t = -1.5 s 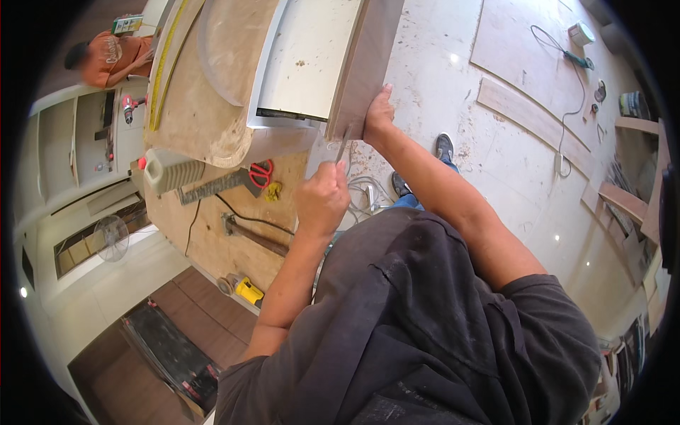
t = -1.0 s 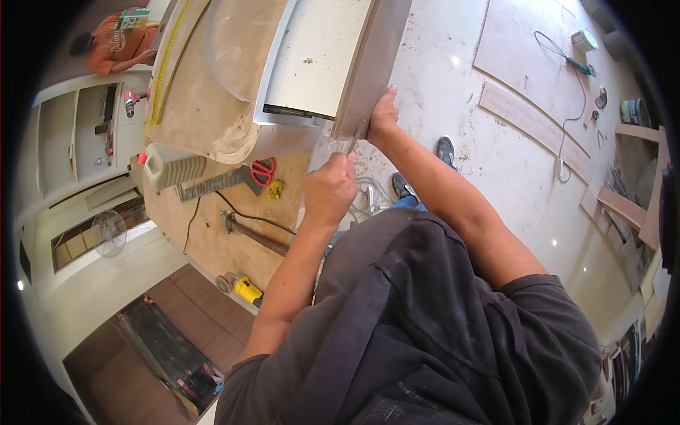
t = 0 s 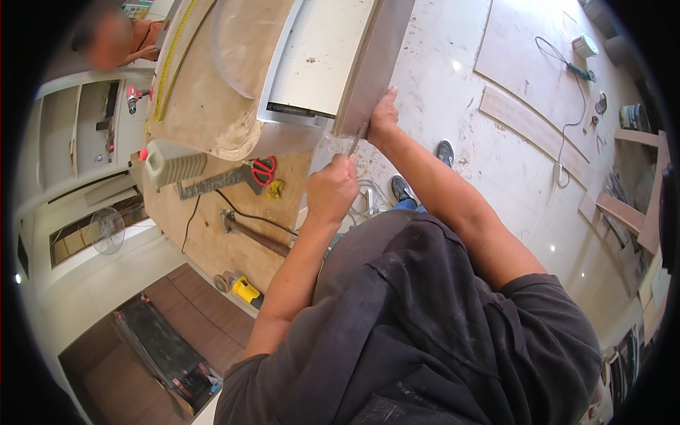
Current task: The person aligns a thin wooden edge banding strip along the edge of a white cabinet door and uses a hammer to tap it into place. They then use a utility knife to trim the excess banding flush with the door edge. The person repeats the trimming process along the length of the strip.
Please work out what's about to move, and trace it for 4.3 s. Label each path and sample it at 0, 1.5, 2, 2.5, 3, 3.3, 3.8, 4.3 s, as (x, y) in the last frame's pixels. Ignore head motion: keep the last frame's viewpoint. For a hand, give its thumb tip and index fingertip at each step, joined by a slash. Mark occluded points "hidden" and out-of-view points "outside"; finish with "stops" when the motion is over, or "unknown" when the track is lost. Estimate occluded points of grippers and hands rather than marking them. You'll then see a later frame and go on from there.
metal file with green and black handle: (352, 149) (349, 147) (341, 151) (344, 144) (344, 139) (318, 164) (326, 188) (304, 183)
left hand: (353, 160)/(344, 171) (352, 157)/(343, 172) (347, 155)/(336, 171) (347, 150)/(336, 169) (349, 143)/(336, 162) (326, 171)/(322, 190) (333, 152)/(340, 176) (305, 146)/(317, 167)

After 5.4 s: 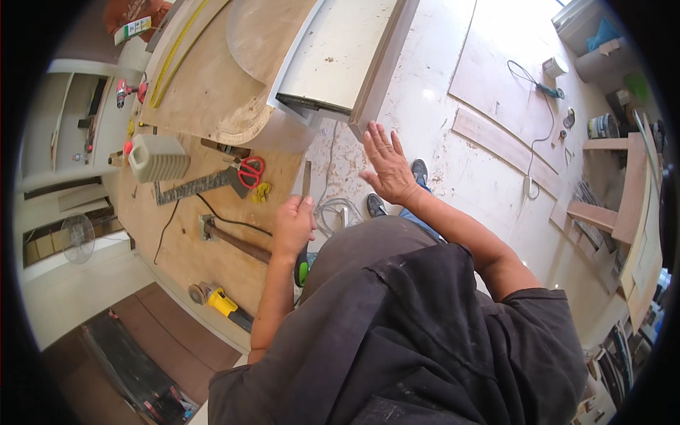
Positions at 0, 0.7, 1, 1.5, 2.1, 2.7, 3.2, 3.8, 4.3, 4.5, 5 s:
metal file with green and black handle: (304, 212) (348, 159) (355, 151) (349, 158) (349, 163) (352, 156) (347, 159) (337, 156) (347, 153) (350, 153) (351, 157)
white drawer with brown wood front: (358, 60) (349, 75) stops
left hand: (310, 198)/(311, 210) (352, 166)/(341, 176) (357, 160)/(345, 169) (354, 164)/(344, 175) (352, 167)/(342, 178) (353, 164)/(343, 173) (348, 166)/(339, 175) (342, 164)/(333, 177) (349, 161)/(338, 173) (353, 159)/(343, 168) (352, 166)/(342, 174)
right hand: (361, 169)/(374, 129) (387, 104)/(348, 115) (385, 103)/(347, 115) (388, 105)/(347, 118) (389, 104)/(345, 116) (388, 103)/(343, 115) (382, 103)/(343, 112) stops

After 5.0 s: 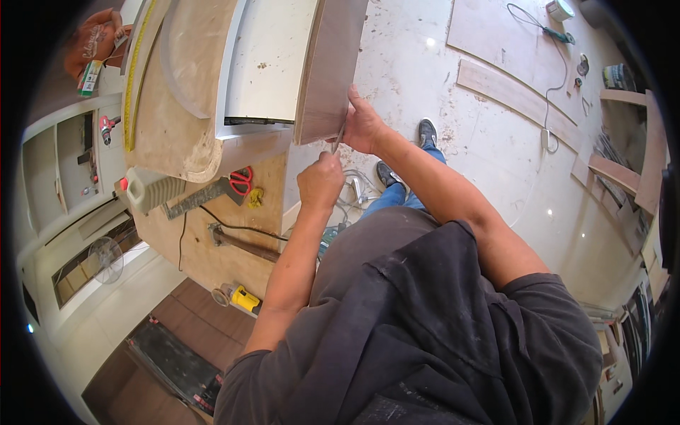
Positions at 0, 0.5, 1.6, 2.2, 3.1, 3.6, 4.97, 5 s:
metal file with green and black handle: (336, 147) (335, 148) (336, 145) (330, 152) (328, 153) (330, 145) (324, 168) (325, 164)
left hand: (337, 157)/(329, 167) (338, 158)/(329, 167) (336, 155)/(327, 165) (333, 158)/(324, 170) (329, 161)/(322, 172) (333, 151)/(324, 162) (319, 175)/(312, 188) (323, 172)/(316, 183)

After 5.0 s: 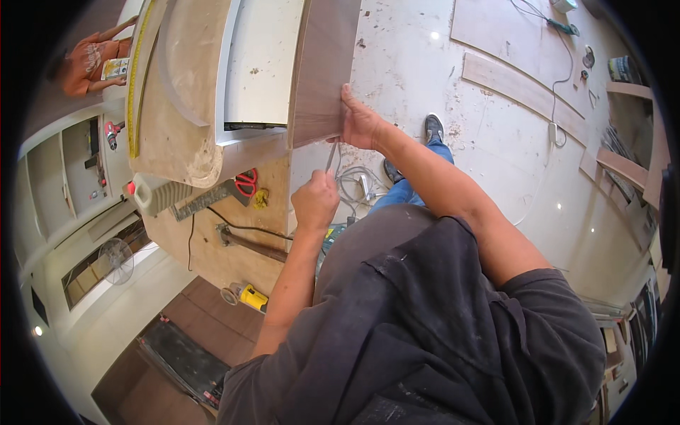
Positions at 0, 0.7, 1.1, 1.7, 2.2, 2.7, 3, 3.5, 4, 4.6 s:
metal file with green and black handle: (328, 164) (335, 142) (337, 143) (337, 142) (327, 163) (296, 158) (297, 172) (301, 177) (281, 175) (310, 151)
left hand: (327, 171)/(320, 183) (338, 150)/(330, 163) (338, 149)/(330, 161) (337, 152)/(329, 162) (329, 173)/(322, 181) (311, 162)/(291, 127) (310, 174)/(299, 140) (311, 179)/(296, 144) (295, 173)/(282, 142) (315, 161)/(309, 172)
right hand: (348, 81)/(318, 99) (343, 82)/(314, 100) (343, 81)/(313, 102) (343, 81)/(314, 102) (352, 83)/(333, 99) (298, 175)/(315, 115) (329, 180)/(346, 140) (336, 169)/(357, 127) (344, 164)/(353, 124) (339, 95)/(319, 108)

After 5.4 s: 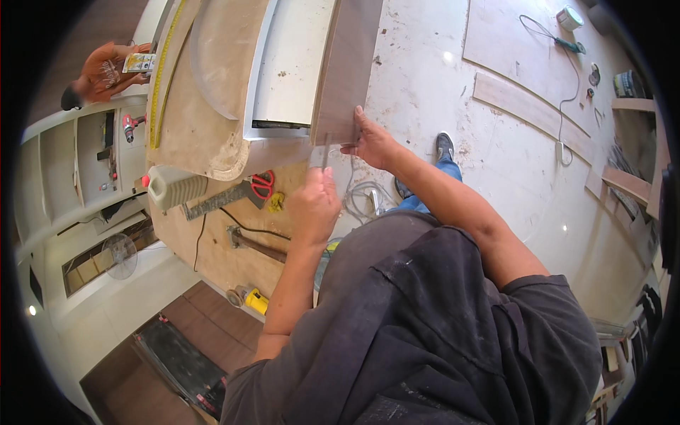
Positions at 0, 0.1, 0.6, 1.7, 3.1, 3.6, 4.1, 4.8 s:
metal file with green and black handle: (324, 163) (325, 161) (345, 151) (353, 151) (319, 162) (288, 189) (287, 195) (337, 170)
left hand: (333, 169)/(327, 182) (331, 170)/(326, 182) (346, 162)/(339, 170) (354, 162)/(346, 169) (327, 164)/(326, 164) (290, 178)/(286, 163) (288, 192)/(286, 181) (339, 184)/(334, 161)
right hand: (359, 105)/(339, 119) (360, 105)/(339, 119) (363, 102)/(338, 120) (357, 108)/(338, 122) (375, 111)/(352, 134) (408, 98)/(372, 118) (342, 183)/(318, 154) (370, 95)/(363, 124)

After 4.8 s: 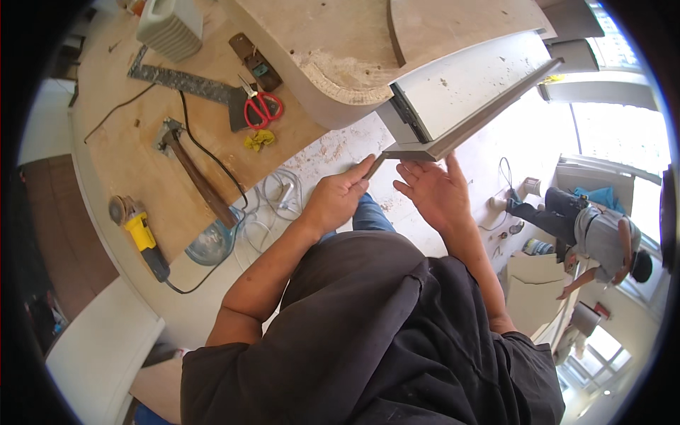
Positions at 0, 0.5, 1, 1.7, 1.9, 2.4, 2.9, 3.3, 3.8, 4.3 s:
metal file with green and black handle: (371, 171) (405, 174) (394, 167) (350, 177) (351, 177) (385, 171) (401, 158) (366, 170) (408, 167) (374, 155)
white drawer with brown wood front: (467, 98) (467, 99) (467, 99) (466, 88) (467, 91) (465, 90) (463, 92) (470, 89) (479, 91) (486, 87)
left hand: (366, 184)/(371, 161) (393, 191)/(403, 167) (384, 187)/(396, 163) (345, 189)/(350, 170) (346, 190)/(351, 174) (379, 181)/(387, 161) (391, 171)/(400, 153) (362, 180)/(367, 164) (397, 183)/(403, 160) (367, 174)/(373, 146)
right hand: (450, 151)/(406, 153) (445, 154)/(414, 142) (436, 161)/(415, 146) (433, 180)/(424, 157) (426, 166)/(422, 159) (441, 165)/(437, 152) (433, 171)/(433, 152) (434, 176)/(439, 161) (420, 165)/(446, 135) (410, 166)/(425, 141)

